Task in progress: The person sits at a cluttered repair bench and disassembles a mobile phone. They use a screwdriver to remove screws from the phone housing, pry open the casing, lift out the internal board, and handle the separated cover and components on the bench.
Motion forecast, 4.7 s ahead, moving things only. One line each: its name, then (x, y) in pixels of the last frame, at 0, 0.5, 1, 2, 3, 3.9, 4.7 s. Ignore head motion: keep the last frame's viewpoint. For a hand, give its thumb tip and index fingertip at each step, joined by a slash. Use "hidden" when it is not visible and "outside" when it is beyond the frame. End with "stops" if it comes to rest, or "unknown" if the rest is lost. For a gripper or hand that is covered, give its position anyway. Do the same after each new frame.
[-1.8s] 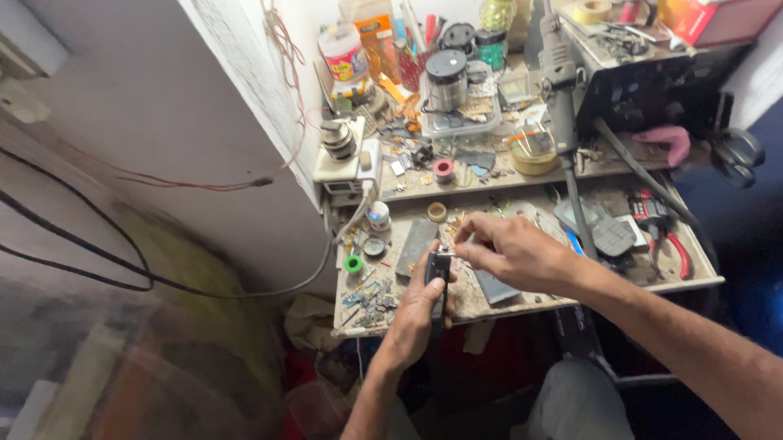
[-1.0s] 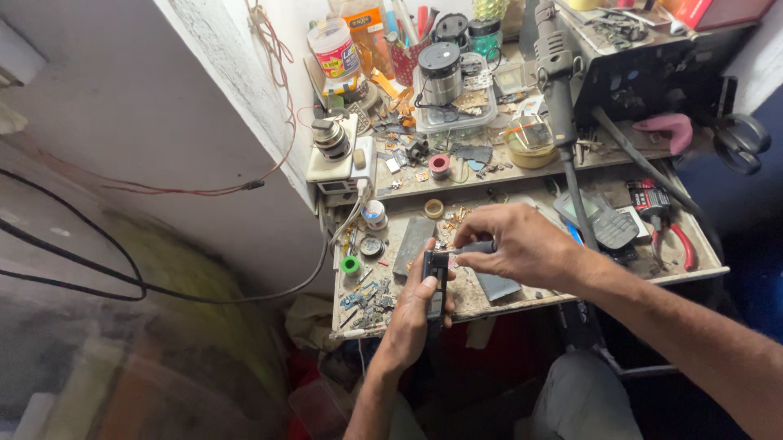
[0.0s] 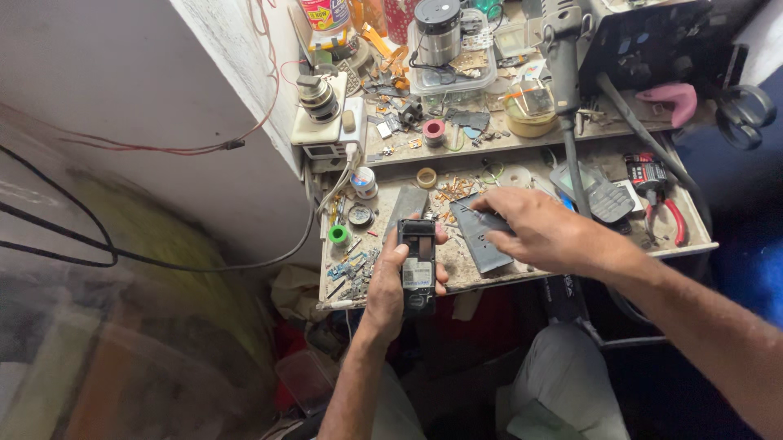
black mobile phone: (417, 264) (418, 263) (420, 261) (423, 256) (448, 244) (449, 248) (444, 250)
gray precision screwdriver: (492, 221) (472, 221) (467, 221) (449, 220) (497, 209) stops
left hand: (403, 244)/(419, 212) (403, 245)/(421, 214) (405, 246)/(420, 214) (415, 246)/(427, 216) (442, 231)/(461, 211) (444, 237)/(457, 212) (437, 235)/(449, 205)
right hand: (481, 230)/(471, 204) (458, 230)/(464, 213) (451, 231)/(455, 216) (446, 224)/(471, 226) (481, 217)/(493, 205) (486, 213)/(486, 201) (490, 220)/(492, 208)

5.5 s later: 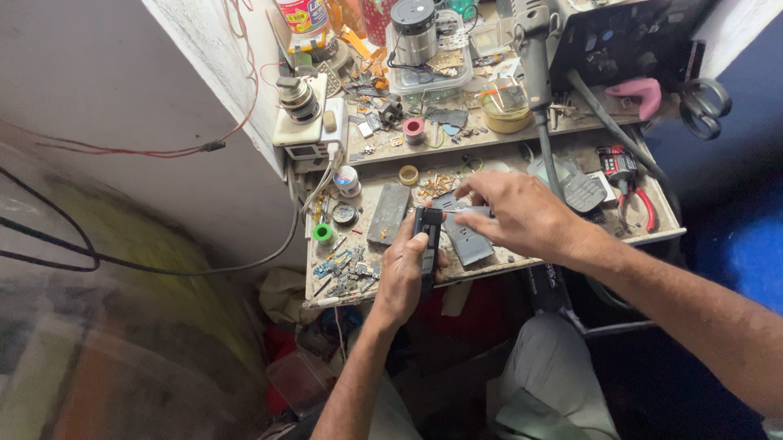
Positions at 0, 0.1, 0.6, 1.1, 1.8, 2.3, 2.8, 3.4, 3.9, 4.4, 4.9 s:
gray precision screwdriver: (473, 210) (473, 211) (476, 207) (476, 206) (463, 206) (469, 213) (477, 207) (469, 211) (460, 214) (451, 211) (463, 212)
left hand: (420, 233)/(431, 202) (421, 233)/(431, 202) (422, 234)/(433, 206) (408, 234)/(425, 201) (412, 234)/(425, 202) (416, 235)/(432, 209) (405, 234)/(423, 200) (399, 233)/(420, 199) (408, 237)/(420, 200) (413, 238)/(422, 202) (414, 236)/(424, 201)
right hand: (456, 215)/(461, 196) (456, 217)/(462, 188) (461, 216)/(469, 196) (460, 214)/(466, 200) (451, 210)/(466, 201) (453, 225)/(460, 196) (463, 216)/(466, 199) (451, 222)/(448, 207) (449, 225)/(449, 211) (450, 215)/(462, 206) (451, 218)/(459, 188)

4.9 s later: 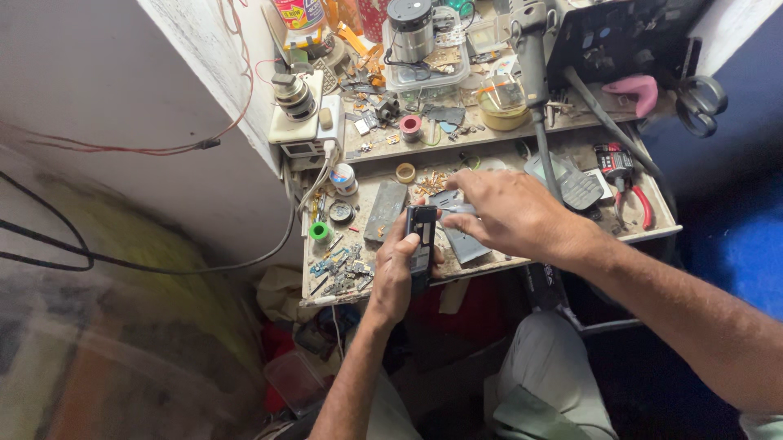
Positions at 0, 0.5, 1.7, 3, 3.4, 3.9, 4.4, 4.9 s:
black mobile phone: (421, 246) (418, 247) (407, 249) (406, 243) (413, 242) (410, 242) (411, 242) (406, 233)
gray precision screwdriver: (461, 210) (474, 205) (484, 204) stops
flat metal pry tool: hidden hidden (497, 229) (529, 178) (528, 166) (501, 187) (491, 210) (461, 225)
left hand: (412, 235)/(422, 199) (402, 233)/(418, 199) (400, 227)/(406, 205) (436, 242)/(395, 199) (437, 240)/(399, 199) (434, 238)/(396, 198) (436, 241)/(394, 201) (434, 238)/(390, 204)
right hand: (449, 216)/(456, 187) (463, 214)/(470, 196) (513, 214)/(507, 212) (585, 182)/(569, 173) (508, 247)/(494, 234) (441, 207)/(442, 201) (430, 210)/(435, 208) (420, 213)/(426, 212)

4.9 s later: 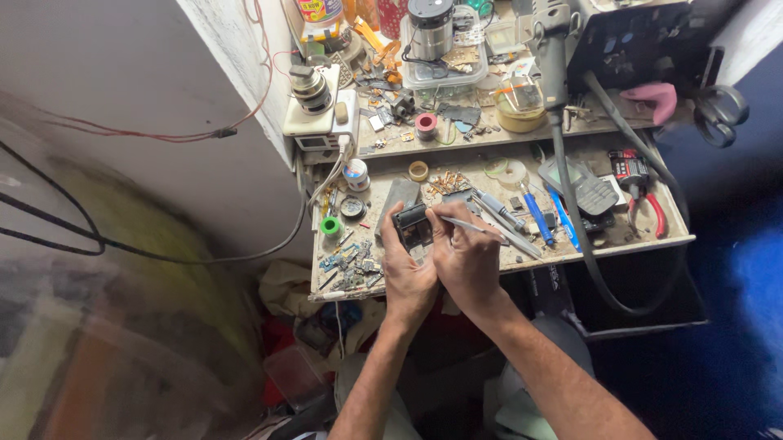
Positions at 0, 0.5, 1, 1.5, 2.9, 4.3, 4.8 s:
black mobile phone: (415, 233) (416, 231) (418, 237) (414, 242) (420, 251) (415, 233) (417, 218)
flat metal pry tool: (471, 227) (471, 215) (511, 188) (512, 183) (485, 224) (459, 242) (426, 272)
left hand: (443, 240)/(400, 203) (441, 239)/(401, 200) (439, 240)/(408, 198) (435, 241)/(411, 201) (390, 229)/(408, 193) (399, 230)/(409, 191) (397, 225)/(410, 191)
right hand: (430, 213)/(436, 213) (429, 209)/(435, 209) (446, 202)/(449, 205) (447, 205)/(447, 205) (426, 227)/(426, 228) (413, 236)/(419, 235) (414, 245)/(412, 242)

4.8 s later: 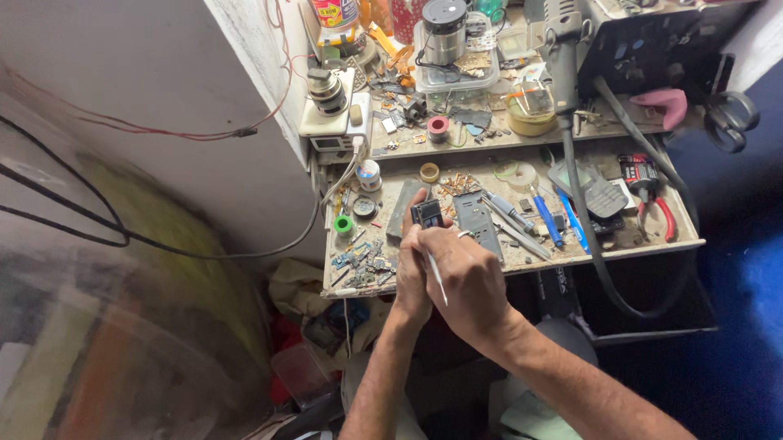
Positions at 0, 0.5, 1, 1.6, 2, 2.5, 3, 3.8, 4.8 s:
black mobile phone: (427, 220) (431, 216) (438, 257) (438, 257) (440, 255) (440, 261) (425, 249) (427, 246) (418, 245)
flat metal pry tool: (436, 273) (453, 261) (539, 185) (516, 247) (515, 226) (524, 148) (526, 231) (503, 256) (510, 216)
left hand: (408, 226)/(421, 193) (408, 223)/(426, 189) (410, 228)/(445, 207) (414, 228)/(454, 231) (417, 228)/(454, 224) (415, 224)/(462, 223) (392, 222)/(423, 197) (406, 231)/(419, 199) (399, 228)/(413, 199)
right hand: (424, 245)/(422, 242) (423, 241)/(424, 235) (470, 204)/(472, 197) (461, 224)/(460, 219) (463, 214)/(461, 211) (480, 188)/(478, 187) (469, 232)/(468, 231) (446, 235)/(454, 234) (447, 225)/(450, 225)

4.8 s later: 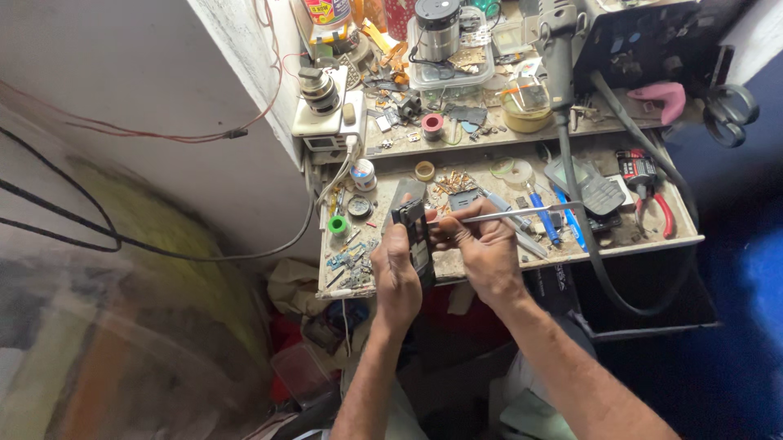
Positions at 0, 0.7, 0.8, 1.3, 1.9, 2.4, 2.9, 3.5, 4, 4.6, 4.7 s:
black mobile phone: (415, 244) (408, 239) (406, 238) (404, 238) (410, 239) (401, 244) (406, 239) (434, 211) (406, 225) (418, 226) (419, 230)
flat metal pry tool: (508, 214) (519, 221) (515, 227) (514, 239) (511, 229) (497, 225) (474, 270) (498, 210) (563, 212) hidden hidden
left hand: (395, 228)/(410, 197) (373, 213)/(412, 192) (370, 212)/(410, 192) (366, 212)/(398, 184) (381, 222)/(412, 198) (365, 212)/(402, 185) (375, 206)/(405, 184) (389, 225)/(412, 192) (390, 235)/(387, 200) (410, 240)/(397, 203) (409, 240)/(395, 204)
right hand: (444, 223)/(447, 223) (463, 220)/(461, 224) (456, 231)/(455, 233) (451, 237)/(451, 241) (440, 240)/(444, 242) (451, 237)/(448, 242) (441, 227)/(437, 211) (461, 191)/(461, 184) (521, 199)/(512, 196) (518, 208)/(540, 203) (485, 224)/(492, 200)

